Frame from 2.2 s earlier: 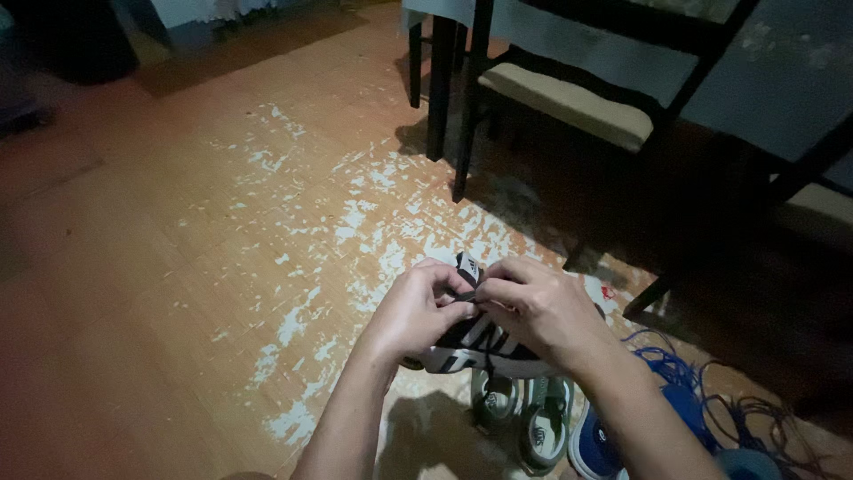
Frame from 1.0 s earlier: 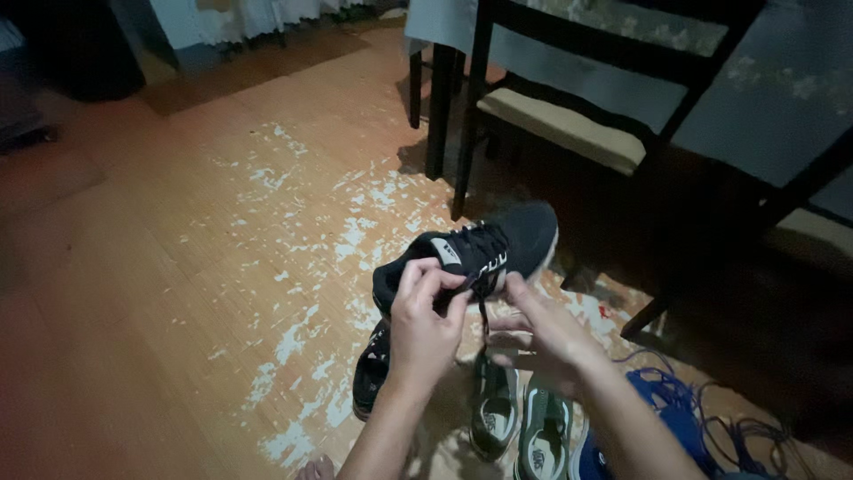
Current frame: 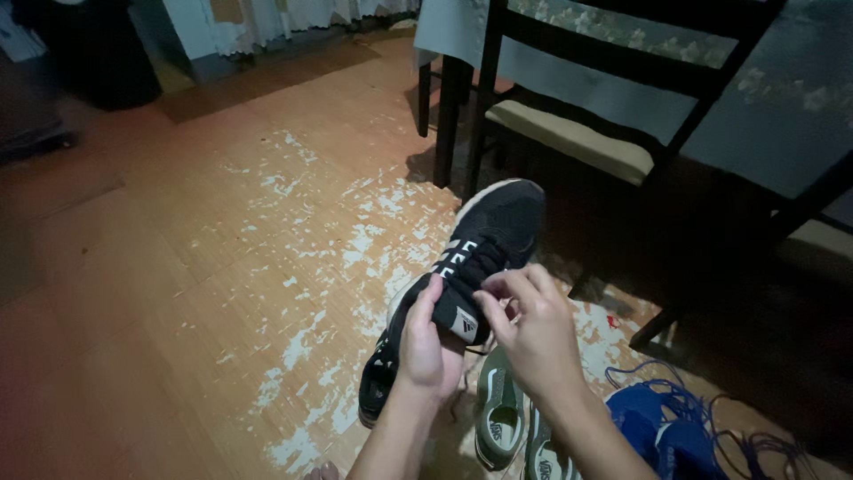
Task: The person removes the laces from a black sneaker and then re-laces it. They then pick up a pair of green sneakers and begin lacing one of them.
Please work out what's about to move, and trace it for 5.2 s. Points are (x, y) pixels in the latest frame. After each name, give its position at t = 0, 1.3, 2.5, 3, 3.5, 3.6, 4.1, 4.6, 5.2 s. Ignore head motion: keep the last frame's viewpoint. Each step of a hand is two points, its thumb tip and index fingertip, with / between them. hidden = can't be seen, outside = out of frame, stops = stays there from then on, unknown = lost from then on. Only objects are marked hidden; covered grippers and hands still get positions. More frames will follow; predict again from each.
black sneaker with white stripes: (469, 269) (461, 253) (449, 261) (460, 260) (399, 295) (401, 298) (456, 278) (454, 278) (446, 271)
black shoelace: (485, 283) (479, 317) (469, 320) (476, 323) (496, 297) (498, 296) (475, 354) (462, 349) (456, 326)
left hand: (430, 277)/(462, 272) (406, 273)/(446, 257) (393, 273)/(439, 251) (394, 270)/(449, 253) (368, 297)/(388, 291) (376, 291)/(390, 289) (398, 292)/(437, 280) (393, 295)/(414, 288) (413, 287)/(432, 288)
right hand: (479, 298)/(489, 289) (487, 313)/(490, 313) (486, 329)/(485, 323) (480, 329)/(481, 326) (672, 267)/(661, 283) (736, 234)/(719, 274) (478, 317)/(471, 301) (448, 325)/(450, 315) (444, 322)/(444, 315)

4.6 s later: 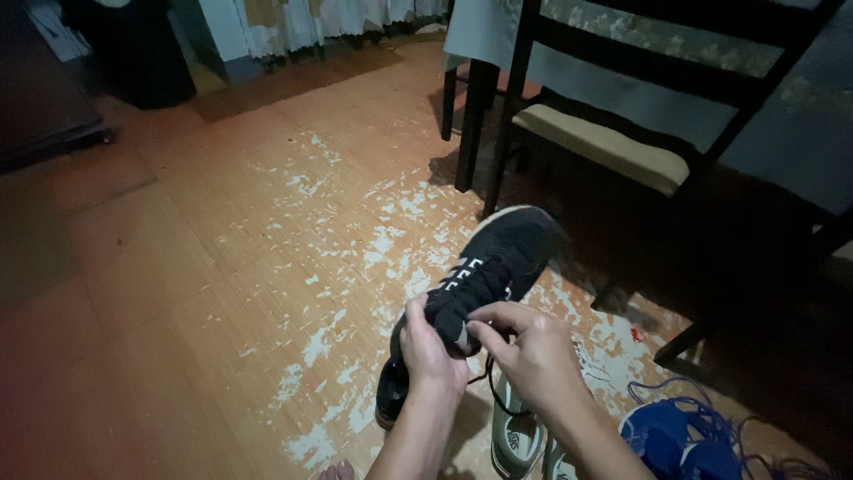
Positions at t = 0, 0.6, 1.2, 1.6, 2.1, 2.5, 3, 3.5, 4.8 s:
black shoelace: (488, 355) (482, 332) (483, 335) (482, 322) (487, 323) (485, 321) (486, 319) (491, 320) (493, 334)
left hand: (418, 297)/(438, 291) (438, 290)/(457, 292) (454, 290)/(467, 294) (451, 291)/(467, 290) (464, 297)/(490, 295) (459, 297)/(480, 291) (465, 298)/(483, 295) (463, 299)/(478, 294) (485, 307)/(499, 297)
right hand: (474, 330)/(476, 320) (470, 327)/(469, 319) (478, 322)/(481, 325) (480, 313)/(477, 315) (485, 315)/(487, 316) (487, 314)/(491, 312) (488, 316)/(488, 315) (488, 317)/(486, 310) (499, 314)/(495, 301)

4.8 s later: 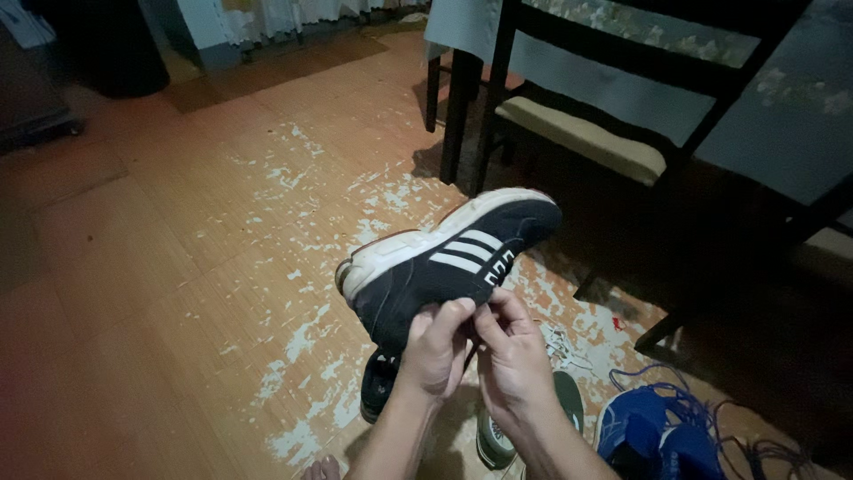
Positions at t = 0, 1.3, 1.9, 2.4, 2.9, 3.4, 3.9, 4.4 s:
black sneaker with white stripes: (446, 267) (449, 274) (444, 283) (447, 297) (432, 299) (440, 315) (465, 381) (510, 349)
black shoelace: (475, 327) (476, 338) (474, 356) (479, 359) (464, 353) (484, 338) (553, 313) (507, 306)
left hand: (465, 300)/(479, 289) (459, 293)/(479, 293) (454, 295)/(468, 299) (465, 305)/(477, 308) (444, 301)/(454, 303) (473, 313)/(487, 320) (468, 345)/(448, 359) (457, 310)/(485, 328)
right hand: (480, 306)/(476, 293) (479, 307)/(474, 294) (475, 310)/(468, 304) (480, 322)/(481, 315) (460, 326)/(467, 326) (503, 293)/(502, 292) (744, 223)/(743, 222) (582, 280)/(574, 282)

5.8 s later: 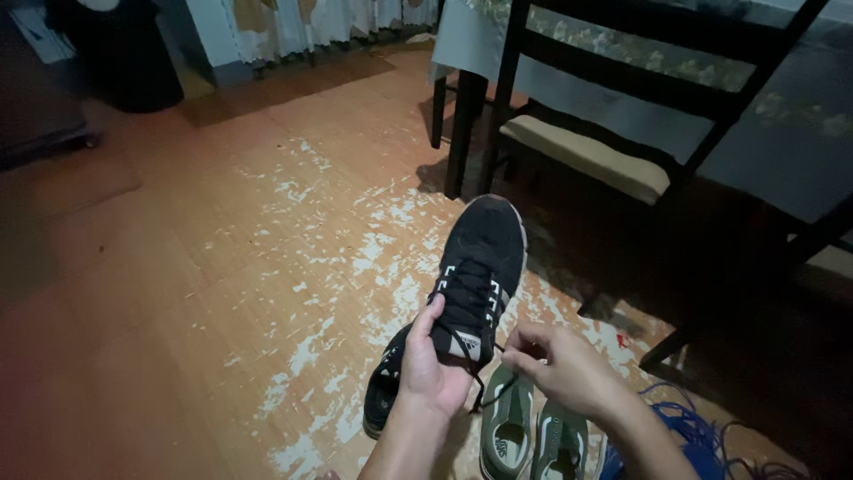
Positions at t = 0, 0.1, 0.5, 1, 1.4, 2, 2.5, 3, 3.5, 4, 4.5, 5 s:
black sneaker with white stripes: (473, 287) (470, 284) (480, 287) (480, 279) (482, 278) (448, 281) (487, 284) (483, 280) (491, 285) (500, 287) (495, 310) (510, 318)
black shoelace: (482, 357) (482, 359) (490, 343) (483, 341) (475, 329) (469, 339) (482, 327) (478, 323) (488, 320) (492, 319) (486, 350) (508, 335)
left hand: (434, 295)/(465, 283) (417, 290)/(463, 276) (441, 299)/(482, 282) (400, 290)/(479, 266) (431, 301)/(479, 285) (407, 293)/(440, 275) (454, 298)/(482, 291) (436, 293)/(470, 283) (433, 290)/(479, 281) (445, 296)/(478, 288) (442, 296)/(504, 295) (449, 316)/(501, 308)
right hand: (505, 357)/(514, 364) (505, 348)/(510, 355) (508, 318)/(512, 317) (513, 344)/(522, 353) (474, 363)/(478, 337) (494, 372)/(485, 358) (501, 335)/(502, 316) (493, 328)/(495, 318) (505, 314)/(514, 301) (508, 316)/(516, 307) (501, 391)/(512, 393) (536, 338)/(534, 326)

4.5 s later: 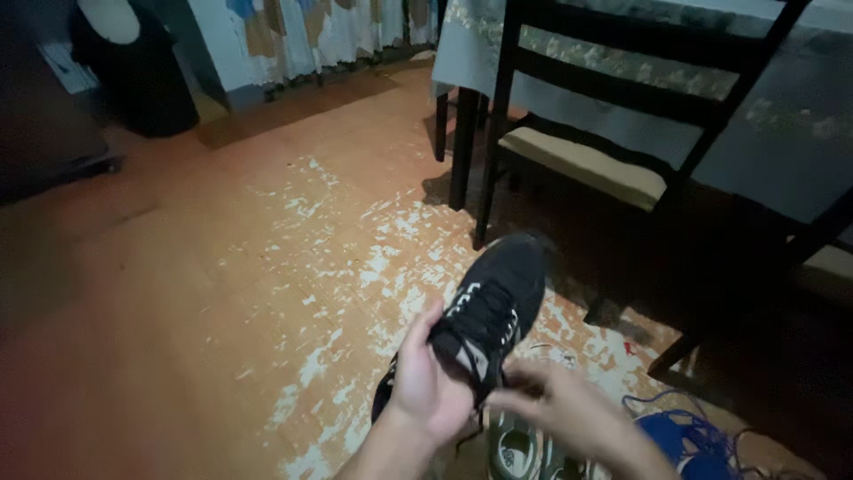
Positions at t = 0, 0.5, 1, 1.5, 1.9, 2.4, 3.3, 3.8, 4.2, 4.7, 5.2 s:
black sneaker with white stripes: (485, 317) (500, 325) (485, 311) (474, 286) (491, 305) (467, 287) (478, 312) (458, 312) (462, 327) (478, 315) (458, 307)
black shoelace: (480, 357) (499, 341) (495, 341) (485, 333) (501, 363) (527, 327) (493, 356) (584, 347) (535, 390) (471, 345) (489, 352)
left hand: (435, 304)/(493, 303) (443, 324)/(492, 315) (426, 311)/(492, 298) (412, 288)/(476, 275) (447, 319)/(492, 312) (403, 291)/(455, 278) (422, 311)/(465, 301) (407, 305)/(438, 296) (422, 317)/(452, 313) (432, 326)/(464, 326) (455, 343)/(471, 353)
right hand: (495, 395)/(506, 399) (525, 344)/(523, 332) (515, 351)/(519, 343) (518, 365)/(526, 358) (504, 392)/(516, 389) (608, 350)/(594, 356) (514, 379)/(504, 388) (774, 337)/(735, 374) (645, 335)/(628, 326) (484, 361)/(481, 347) (494, 361)/(497, 354)

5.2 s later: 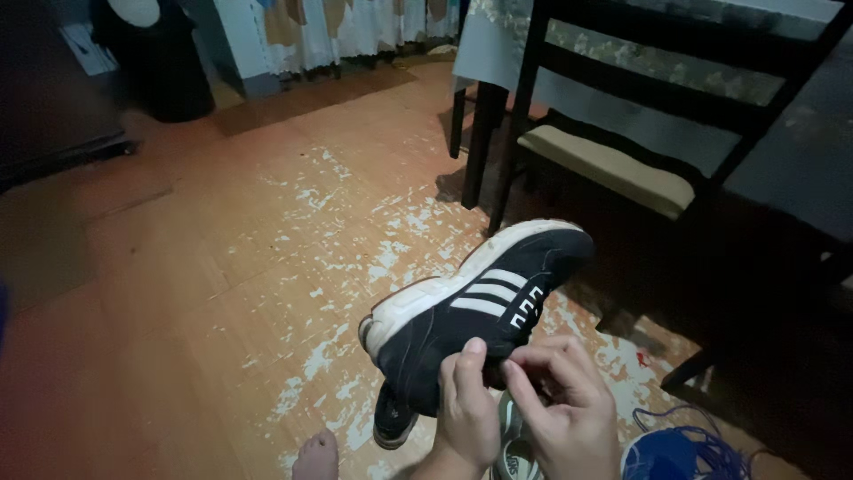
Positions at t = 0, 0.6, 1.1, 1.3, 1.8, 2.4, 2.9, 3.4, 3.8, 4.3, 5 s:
black sneaker with white stripes: (473, 309) (487, 325) (483, 331) (473, 327) (468, 365) (535, 478) (508, 476) (533, 436) (524, 372) (518, 335) (551, 381)
black shoelace: (507, 360) (520, 364) (509, 363) (503, 357) (521, 356) (541, 373) (537, 387) (532, 405) (525, 392) (524, 389) (587, 361)
left hand: (469, 348)/(485, 358) (495, 350)/(523, 379) (488, 351)/(523, 370) (470, 346)/(487, 349) (505, 370)/(504, 413) (506, 429)/(514, 461) (554, 479)/outside (491, 384)/(530, 396) (477, 349)/(519, 351) (489, 371)/(506, 343) (499, 342)/(502, 345)
right hand: (512, 370)/(515, 363) (516, 365)/(511, 359) (509, 365)/(509, 359) (525, 362)/(516, 351) (531, 348)/(529, 346) (576, 296)/(564, 292) (531, 314)/(521, 309) (538, 420)/(547, 407) (535, 413)/(540, 420) (549, 426)/(546, 430) (670, 369)/(654, 384)

